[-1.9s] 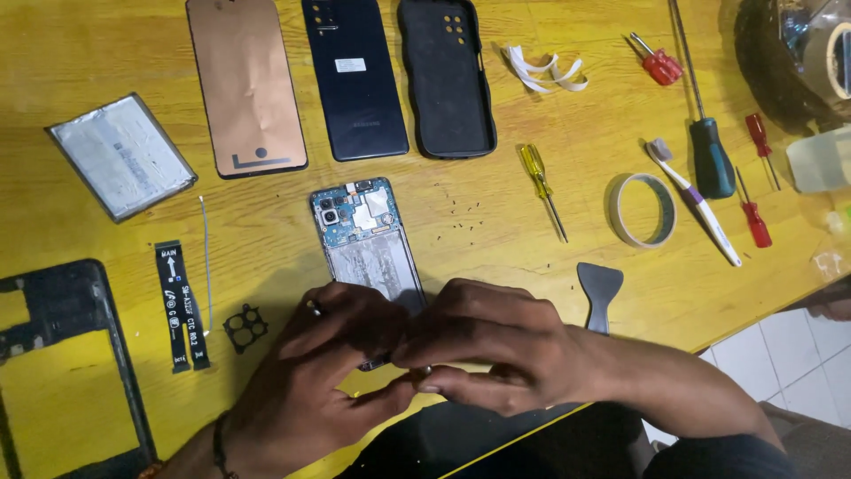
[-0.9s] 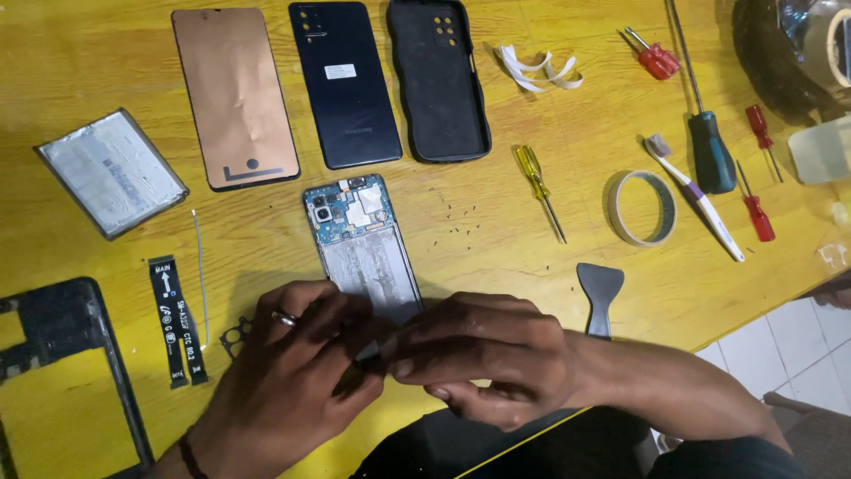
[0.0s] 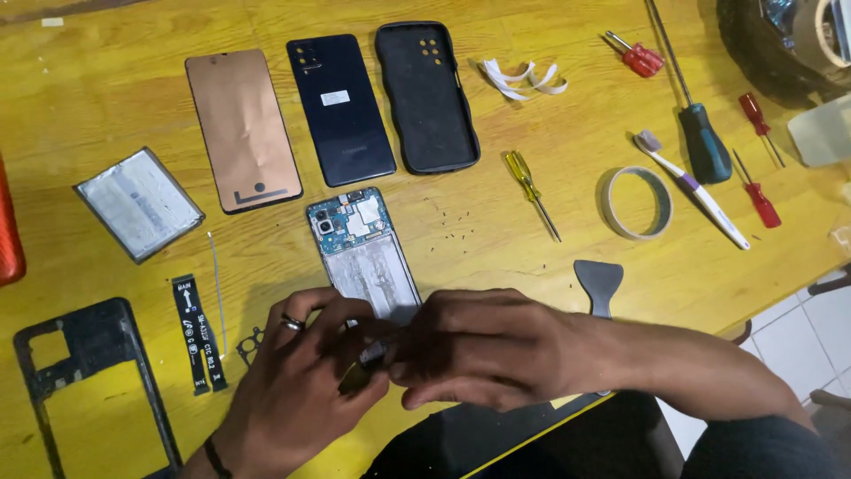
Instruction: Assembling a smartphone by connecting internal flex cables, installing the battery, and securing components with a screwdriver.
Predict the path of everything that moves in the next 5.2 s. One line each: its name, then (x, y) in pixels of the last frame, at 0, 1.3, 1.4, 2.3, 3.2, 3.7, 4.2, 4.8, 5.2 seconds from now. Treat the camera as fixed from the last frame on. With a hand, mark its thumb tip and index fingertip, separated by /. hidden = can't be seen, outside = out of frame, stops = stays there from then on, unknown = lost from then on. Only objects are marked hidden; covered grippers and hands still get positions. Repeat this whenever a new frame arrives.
yellow screwdriver with black-wrapped shaft: hidden (416, 369) (418, 367) (419, 359) (550, 173) (583, 147) (611, 126) (581, 157) (570, 175)
left hand: (388, 370)/(383, 336) (384, 362)/(383, 336) (389, 357)/(384, 333) (392, 356)/(381, 340) (391, 347)/(382, 333) (392, 350)/(380, 307) (393, 353)/(376, 324) (389, 353)/(382, 335) (390, 354)/(382, 335)
right hand: (419, 398)/(409, 374) (413, 387)/(394, 356) (413, 382)/(398, 354) (422, 368)/(402, 348) (606, 121)/(600, 107) unknown

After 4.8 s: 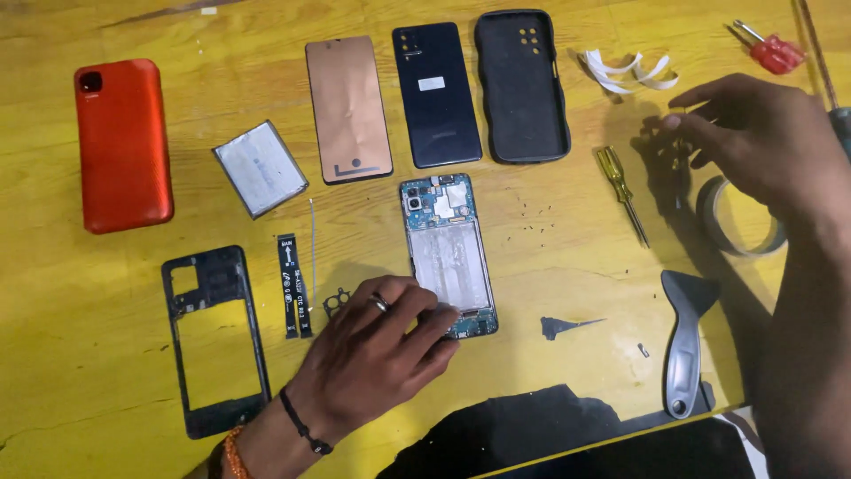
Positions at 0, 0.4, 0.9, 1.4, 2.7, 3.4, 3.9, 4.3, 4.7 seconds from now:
yellow screwdriver with black-wrapped shaft: (682, 162) (667, 180) (599, 241) stops
right hand: (665, 123)/(676, 110) (647, 148)/(654, 141) (582, 211)/(589, 199) (629, 234)/(625, 226) (578, 261)/(569, 241) (675, 315)/(660, 296) (661, 319)/(654, 298) (627, 299)/(642, 294) (577, 236)/(579, 221)

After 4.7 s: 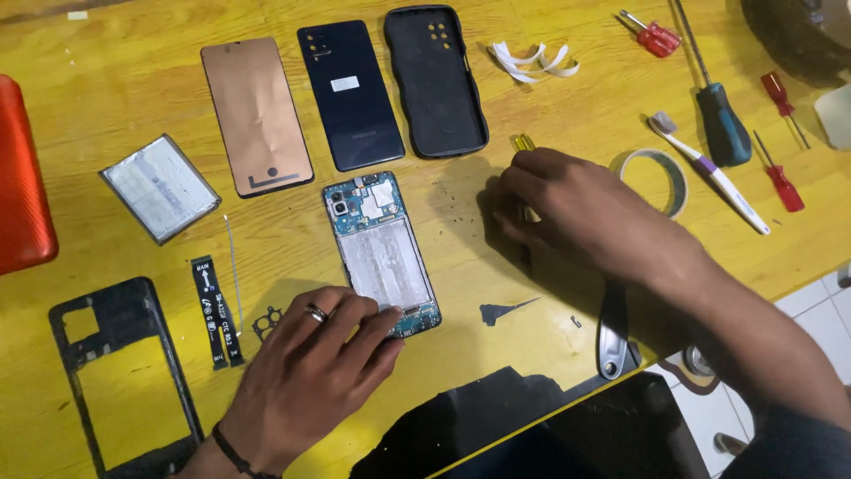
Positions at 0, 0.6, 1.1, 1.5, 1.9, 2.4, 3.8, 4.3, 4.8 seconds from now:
silver phone battery: (161, 188) (161, 188) (161, 188) (161, 188) (161, 188) (175, 167) (406, 268) (396, 274) (394, 275)
left hand: (402, 345)/(392, 315) (400, 350)/(395, 318) (403, 343)/(394, 322) (367, 311)/(352, 302) (191, 243)/(128, 140) (198, 217)/(137, 122) (386, 372)/(351, 248) (385, 370)/(340, 245) (384, 339)/(346, 244)
right hand: (502, 220)/(503, 206) (502, 196)/(501, 186) (515, 161)/(517, 156) (518, 153)/(522, 154) (518, 152)/(525, 159) (508, 175)/(511, 176) (423, 276)/(417, 231) (411, 282)/(404, 238) (410, 279)/(397, 231)

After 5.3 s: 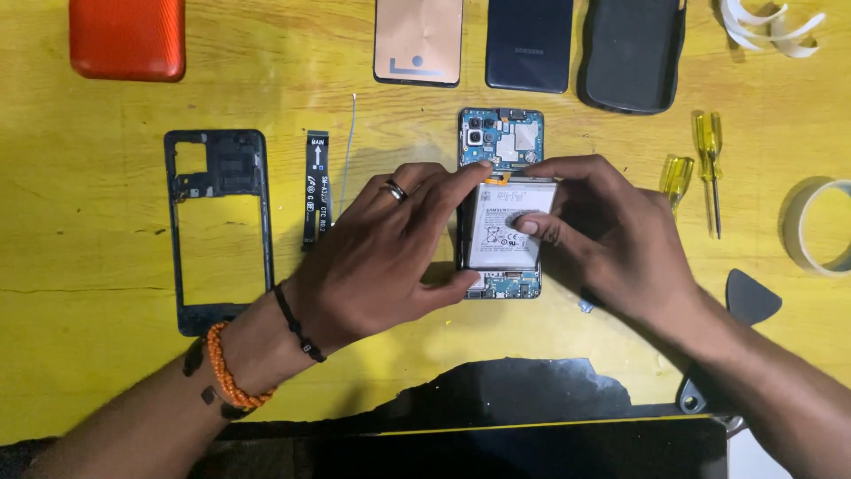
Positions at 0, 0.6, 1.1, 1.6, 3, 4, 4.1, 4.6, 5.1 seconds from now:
left hand: (471, 285)/(478, 170) (475, 278)/(467, 166) (478, 280)/(478, 173) (486, 276)/(479, 195) (488, 280)/(471, 160) (483, 257)/(471, 166) stops
right hand: (521, 233)/(533, 177) (519, 230)/(527, 157) (516, 257)/(522, 177) (513, 245)/(517, 186) (511, 273)/(507, 181) (513, 201)/(491, 157) (510, 197)/(491, 158) (505, 190)/(489, 152) (503, 179)/(484, 150)

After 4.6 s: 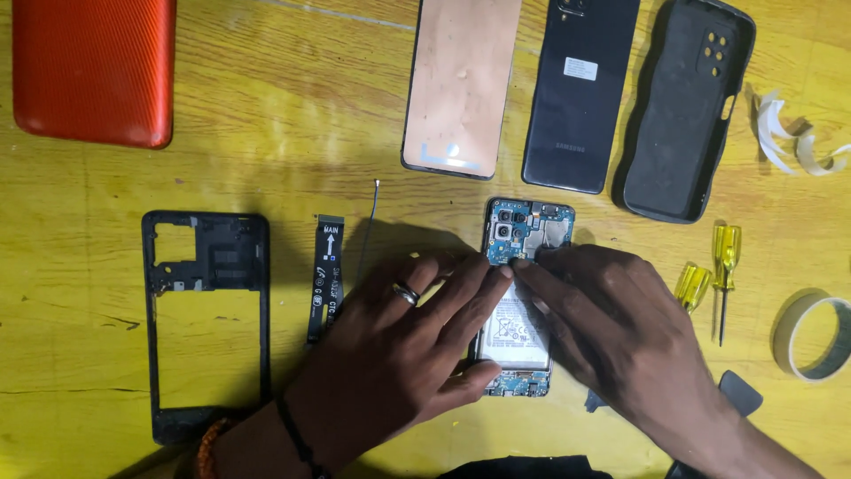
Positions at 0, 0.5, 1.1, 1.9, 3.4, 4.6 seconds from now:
opened smartphone chassis with blue circuit boards: (523, 297) (523, 297) (523, 297) (523, 297) (523, 297) (512, 334)
thin white antenna cable: (366, 243) (366, 243) (366, 243) (423, 236) (654, 345) (561, 319)
left hand: (505, 367)/(502, 275) (507, 370)/(501, 283) (340, 205)/(373, 174) (348, 166)/(339, 172) (495, 388)/(561, 291) (480, 314)/(514, 278)
right hand: (535, 308)/(524, 270) (536, 301)/(519, 268) (774, 299)/(710, 283) (823, 340)/(767, 307) (676, 332)/(692, 305) (576, 337)/(566, 311)

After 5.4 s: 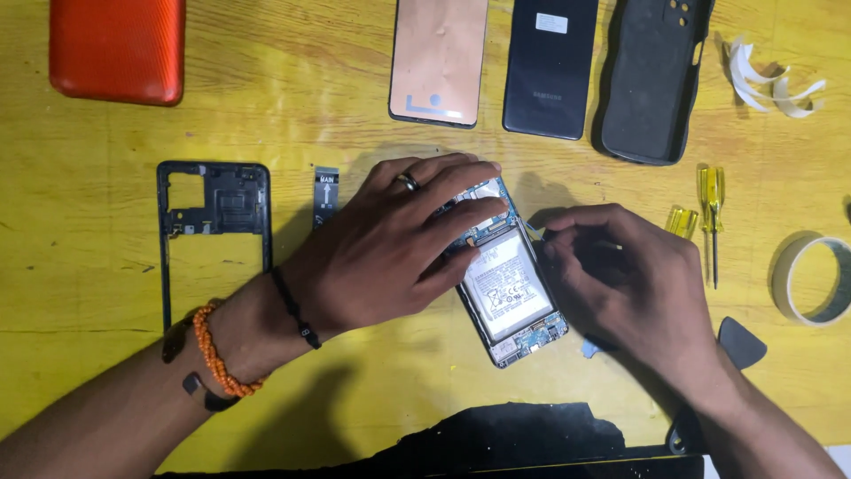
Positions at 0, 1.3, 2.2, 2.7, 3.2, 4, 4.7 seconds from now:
left hand: (474, 254)/(497, 211) (466, 250)/(494, 197) (493, 245)/(513, 196) (480, 242)/(506, 197) (476, 246)/(509, 203) (487, 262)/(511, 200) (483, 256)/(509, 202)
right hand: (552, 251)/(547, 229) (539, 237)/(532, 221) stops

